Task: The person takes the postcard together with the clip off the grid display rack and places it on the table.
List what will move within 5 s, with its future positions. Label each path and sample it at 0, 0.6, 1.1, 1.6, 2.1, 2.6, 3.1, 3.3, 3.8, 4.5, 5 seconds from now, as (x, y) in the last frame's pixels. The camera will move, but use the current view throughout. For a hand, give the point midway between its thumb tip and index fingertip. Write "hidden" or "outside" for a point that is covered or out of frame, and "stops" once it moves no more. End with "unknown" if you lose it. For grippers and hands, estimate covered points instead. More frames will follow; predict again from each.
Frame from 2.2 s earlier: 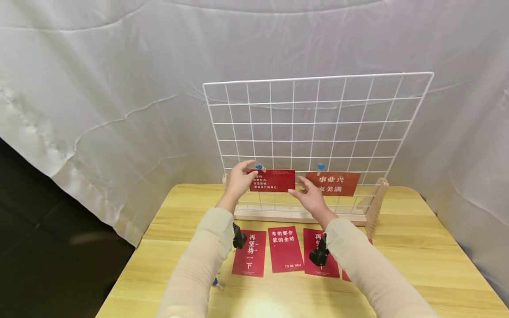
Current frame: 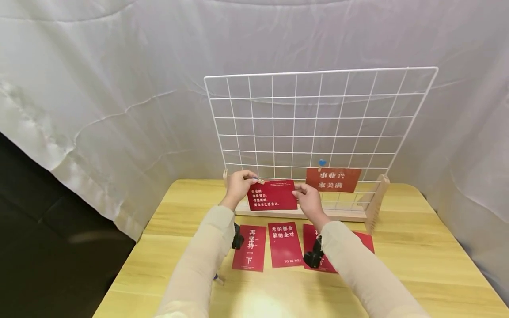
dark red postcard with small white text: (273, 195) (278, 204) (282, 218) (285, 229) (296, 242) (300, 261) (303, 281) (304, 285) (306, 293) (299, 295) (296, 296)
wooden clip with blue heart: (258, 181) (256, 188) (249, 200) (243, 223) (240, 240) (236, 253) (229, 264) (218, 268) (195, 275) (202, 275) (204, 274)
left hand: (259, 178) (256, 186) (250, 198) (246, 220) (241, 236) (235, 250) (226, 262) (220, 266) (199, 272) (201, 270) (202, 267)
right hand: (294, 189) (301, 198) (306, 212) (311, 224) (319, 238) (328, 256) (331, 275) (331, 280) (332, 289) (327, 293) (325, 290)

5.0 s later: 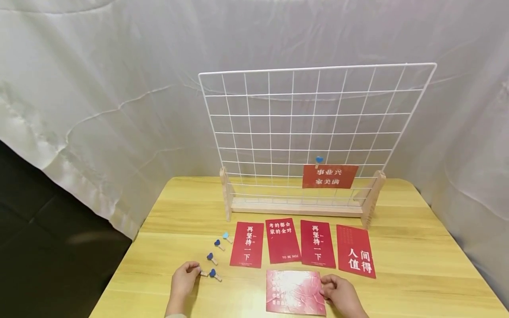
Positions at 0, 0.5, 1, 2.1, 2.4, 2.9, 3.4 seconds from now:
left hand: (200, 266) (199, 265) (211, 250) (266, 209) (284, 194) (307, 177) unknown
right hand: (323, 286) (321, 282) (326, 268) (345, 221) (350, 210) (356, 190) unknown

